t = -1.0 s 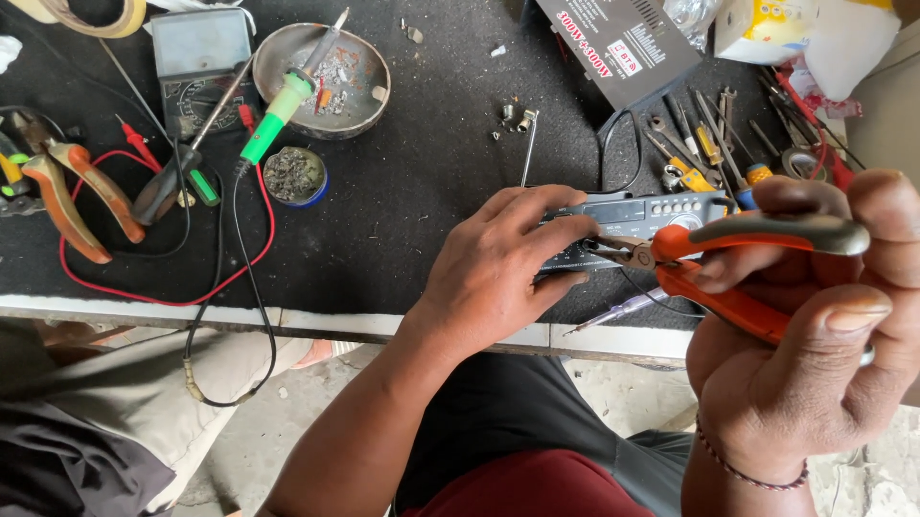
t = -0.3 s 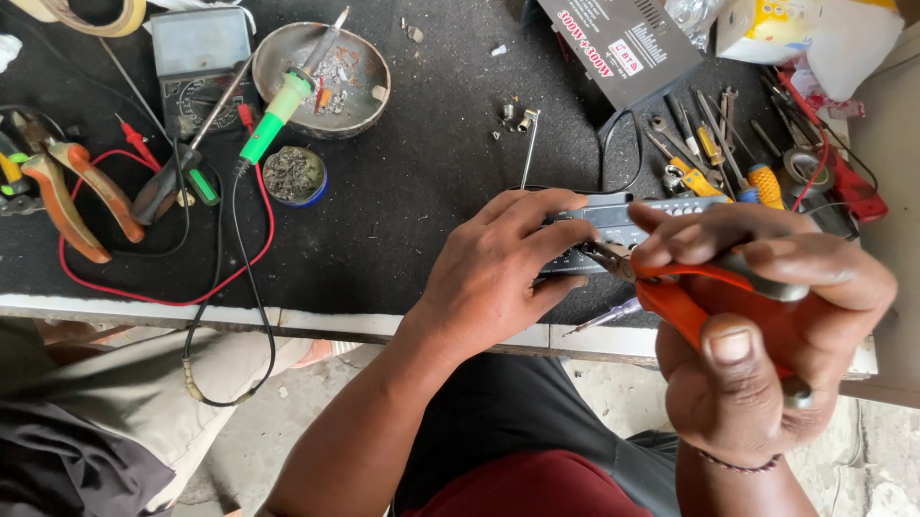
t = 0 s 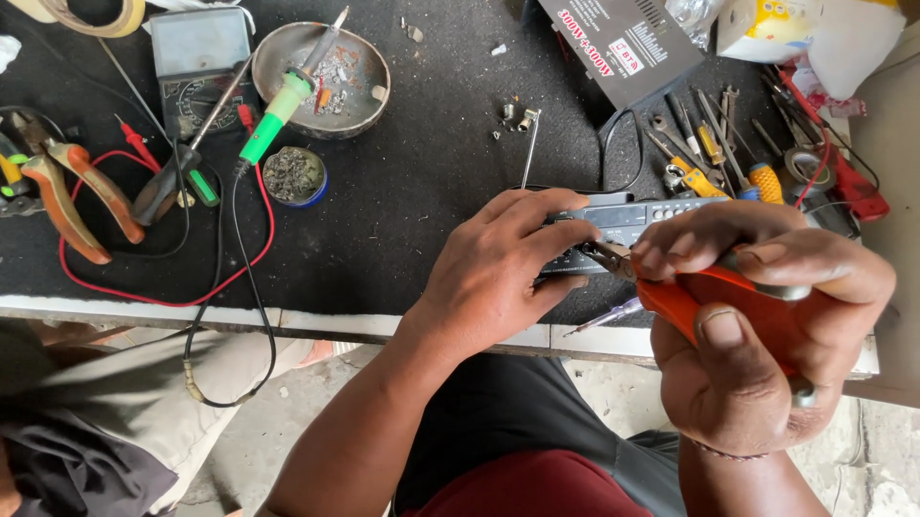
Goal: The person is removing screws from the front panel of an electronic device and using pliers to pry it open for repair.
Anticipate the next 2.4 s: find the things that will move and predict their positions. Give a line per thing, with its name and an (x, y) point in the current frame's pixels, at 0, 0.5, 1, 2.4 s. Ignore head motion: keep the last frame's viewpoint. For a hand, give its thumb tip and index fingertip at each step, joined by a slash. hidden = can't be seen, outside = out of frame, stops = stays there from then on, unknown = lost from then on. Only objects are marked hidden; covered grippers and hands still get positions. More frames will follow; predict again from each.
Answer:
orange-handled pliers with grey grips: (693, 297) (695, 294) (719, 243) (737, 286)
left hand: (583, 273)/(589, 233) (581, 275)/(591, 232) (581, 274)/(590, 223) (591, 249)/(610, 233)
right hand: (723, 317)/(767, 268) (707, 313)/(755, 278) (784, 256)/(801, 166) (662, 285)/(722, 202)

